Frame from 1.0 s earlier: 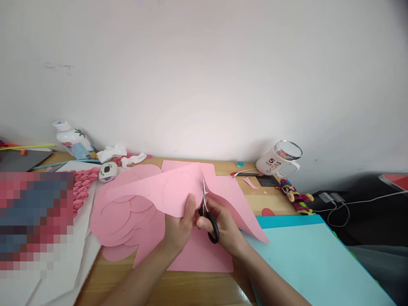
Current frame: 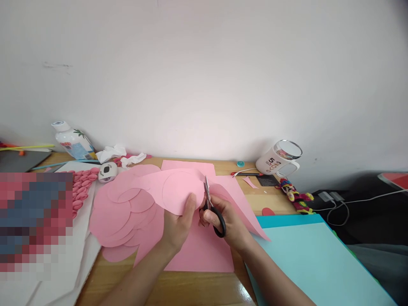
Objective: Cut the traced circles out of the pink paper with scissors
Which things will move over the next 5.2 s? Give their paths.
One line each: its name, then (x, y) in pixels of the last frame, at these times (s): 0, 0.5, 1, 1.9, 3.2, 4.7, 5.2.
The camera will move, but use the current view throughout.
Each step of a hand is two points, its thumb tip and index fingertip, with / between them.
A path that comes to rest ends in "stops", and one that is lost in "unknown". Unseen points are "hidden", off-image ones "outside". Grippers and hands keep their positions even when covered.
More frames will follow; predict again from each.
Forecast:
pink paper circle: (183, 192) (188, 190) (189, 186) stops
left hand: (194, 197)/(197, 203) (199, 198)/(198, 196) (196, 198)/(197, 199) (194, 197)/(192, 202) (198, 196)/(196, 189) (200, 197)/(196, 194) (199, 196)/(199, 201)

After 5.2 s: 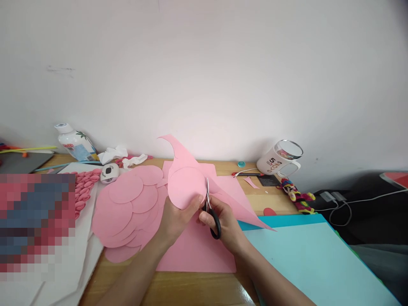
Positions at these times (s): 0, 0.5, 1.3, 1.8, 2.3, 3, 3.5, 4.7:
pink paper sheet with traced circles: (217, 190) (218, 189) (220, 190) (221, 191) (222, 191) (224, 192) (224, 192) (227, 195)
left hand: (200, 196)/(200, 202) (199, 195)/(199, 199) (198, 192)/(195, 204) (200, 196)/(198, 200) (200, 195)/(199, 200) (199, 195)/(198, 206) (195, 193)/(193, 205) (201, 197)/(200, 192)

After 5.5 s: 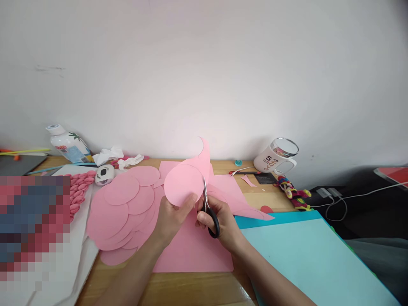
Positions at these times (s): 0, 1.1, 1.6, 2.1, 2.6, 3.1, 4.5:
left hand: (196, 196)/(197, 203) (196, 196)/(196, 199) (196, 196)/(195, 203) (196, 194)/(197, 206) (191, 192)/(190, 205) (192, 193)/(186, 207) (197, 195)/(196, 208)

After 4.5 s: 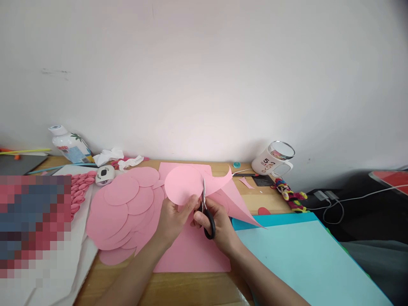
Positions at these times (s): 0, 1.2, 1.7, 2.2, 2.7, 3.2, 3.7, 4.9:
left hand: (196, 197)/(195, 209) (196, 197)/(198, 214) (195, 197)/(195, 204) (196, 198)/(196, 204) (195, 198)/(196, 201) (193, 195)/(193, 199) (195, 198)/(195, 192) (191, 195)/(190, 200)
right hand: (192, 215)/(197, 215) (195, 214)/(197, 212) (192, 218)/(196, 213) (193, 217)/(195, 210) (194, 216)/(197, 213) (191, 220)/(193, 212) (193, 217)/(194, 206) (195, 213)/(195, 210)

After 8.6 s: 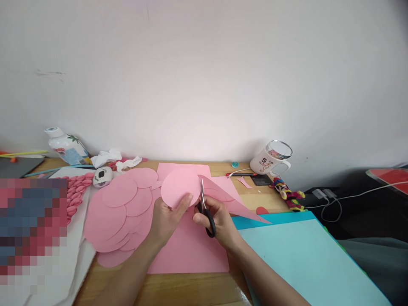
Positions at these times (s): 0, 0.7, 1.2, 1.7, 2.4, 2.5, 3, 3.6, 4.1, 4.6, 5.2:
black-handled scissors: (204, 208) (203, 209) (204, 209) (204, 209) (204, 208) (204, 208) (222, 197) (205, 207) (206, 206) (206, 207) (211, 202)
pink paper circle: (180, 188) (180, 189) (181, 189) (180, 189) (179, 187) (179, 187) (191, 195) (183, 190) (185, 192) (184, 192) (178, 189)
left hand: (190, 197)/(190, 203) (190, 197)/(188, 201) (190, 198)/(189, 201) (190, 197)/(187, 202) (189, 197)/(185, 205) (188, 197)/(185, 205) (197, 205)/(197, 207) (187, 195)/(181, 218) (189, 198)/(179, 219) (189, 197)/(177, 215) (186, 197)/(174, 218)
right hand: (193, 220)/(197, 212) (192, 221)/(198, 214) (194, 219)/(198, 216) (194, 219)/(199, 218) (192, 217)/(200, 221) (192, 216)/(199, 220) (208, 199)/(212, 202) (193, 218)/(199, 214) (194, 218)/(201, 212) (195, 220)/(201, 213) (200, 205)/(202, 201)

